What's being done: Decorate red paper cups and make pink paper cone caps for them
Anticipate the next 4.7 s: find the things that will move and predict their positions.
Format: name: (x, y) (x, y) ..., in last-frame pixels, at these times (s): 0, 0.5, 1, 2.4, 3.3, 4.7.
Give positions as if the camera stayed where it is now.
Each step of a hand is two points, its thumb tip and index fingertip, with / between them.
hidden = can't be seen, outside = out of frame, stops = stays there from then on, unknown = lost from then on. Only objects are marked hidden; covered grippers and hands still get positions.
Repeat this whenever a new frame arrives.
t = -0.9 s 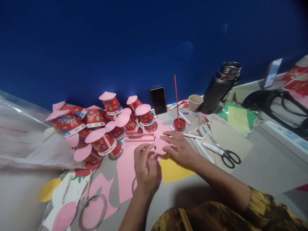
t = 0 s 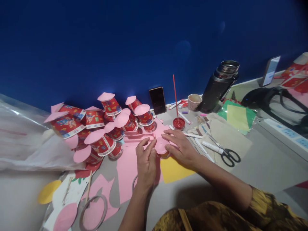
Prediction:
red paper cup with pink cone cap: (162, 147) (162, 148) (162, 148) (153, 165) (150, 171) (57, 190)
left hand: (153, 150)/(155, 140) (153, 150)/(152, 140) (168, 155)/(149, 137) (160, 170)/(135, 146) (152, 178)/(144, 159) (83, 197)/(72, 189)
right hand: (165, 146)/(160, 137) (168, 143)/(163, 135) (171, 139)/(167, 132) (166, 155)/(169, 163) (165, 158)/(169, 167) (162, 165)/(163, 169)

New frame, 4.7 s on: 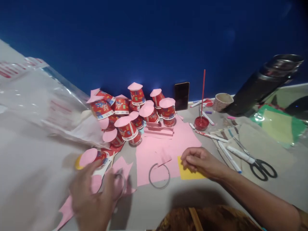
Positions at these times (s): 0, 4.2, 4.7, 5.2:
right hand: (184, 159)/(182, 162) (177, 176)/(173, 167) unknown

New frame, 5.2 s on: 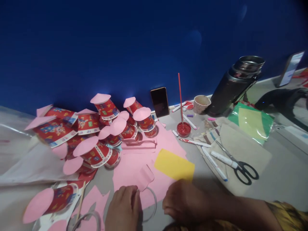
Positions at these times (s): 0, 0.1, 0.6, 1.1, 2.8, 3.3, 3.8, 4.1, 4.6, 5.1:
left hand: (135, 192)/(137, 193) (136, 191)/(138, 195) (128, 191)/(131, 189) (148, 170)/(150, 156) (193, 217)/(195, 214) (196, 216)/(195, 216) outside/(204, 222) (206, 222)/(209, 218) (203, 215)/(207, 219) (173, 178)/(177, 184)

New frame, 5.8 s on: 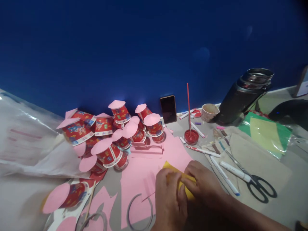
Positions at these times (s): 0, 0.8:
yellow paper sheet: (183, 180) (182, 171)
left hand: (178, 184)/(181, 177) (175, 183)/(173, 171)
right hand: (183, 176)/(188, 182) (188, 170)/(185, 160)

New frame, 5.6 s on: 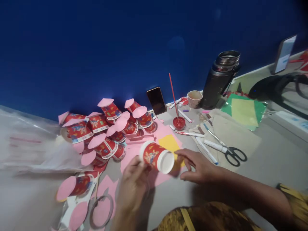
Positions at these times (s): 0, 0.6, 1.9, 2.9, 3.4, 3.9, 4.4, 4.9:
red paper cup with white rim: (157, 157) (176, 145) (162, 153) (158, 151) (158, 151) (161, 153) stops
white marker with blue end: (206, 151) (206, 151) (206, 151) (203, 147) (195, 144) (191, 145) (183, 160) (181, 163)
left hand: (153, 156)/(154, 156) (166, 159)/(161, 142) (157, 151)/(164, 143) (152, 148)/(159, 141) (152, 148)/(160, 142) (153, 150)/(165, 146) (156, 148)/(160, 144) (158, 150)/(161, 143)
right hand: (177, 176)/(174, 155) (182, 156)/(180, 140) (227, 125)/(224, 127) (208, 151)/(200, 143) (203, 157)/(192, 152) (194, 146)/(188, 143) (181, 159)/(180, 159) (180, 162)/(178, 164)

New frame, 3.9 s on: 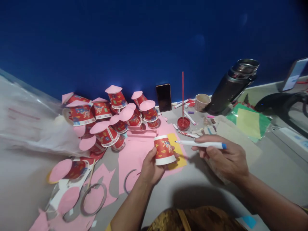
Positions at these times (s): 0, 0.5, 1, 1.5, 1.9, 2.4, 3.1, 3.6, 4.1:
white marker with blue end: (202, 144) (192, 158) (190, 161) (189, 161) (188, 162) (189, 166) (189, 163) (190, 166) (191, 163)
right hand: (202, 146)/(196, 143) (187, 158)/(185, 158) (185, 160)/(183, 162) (185, 160)/(182, 162) (184, 161)/(181, 163) (185, 164)/(183, 167) (185, 162)/(183, 163) (184, 165)/(182, 167) (184, 162)/(183, 164)

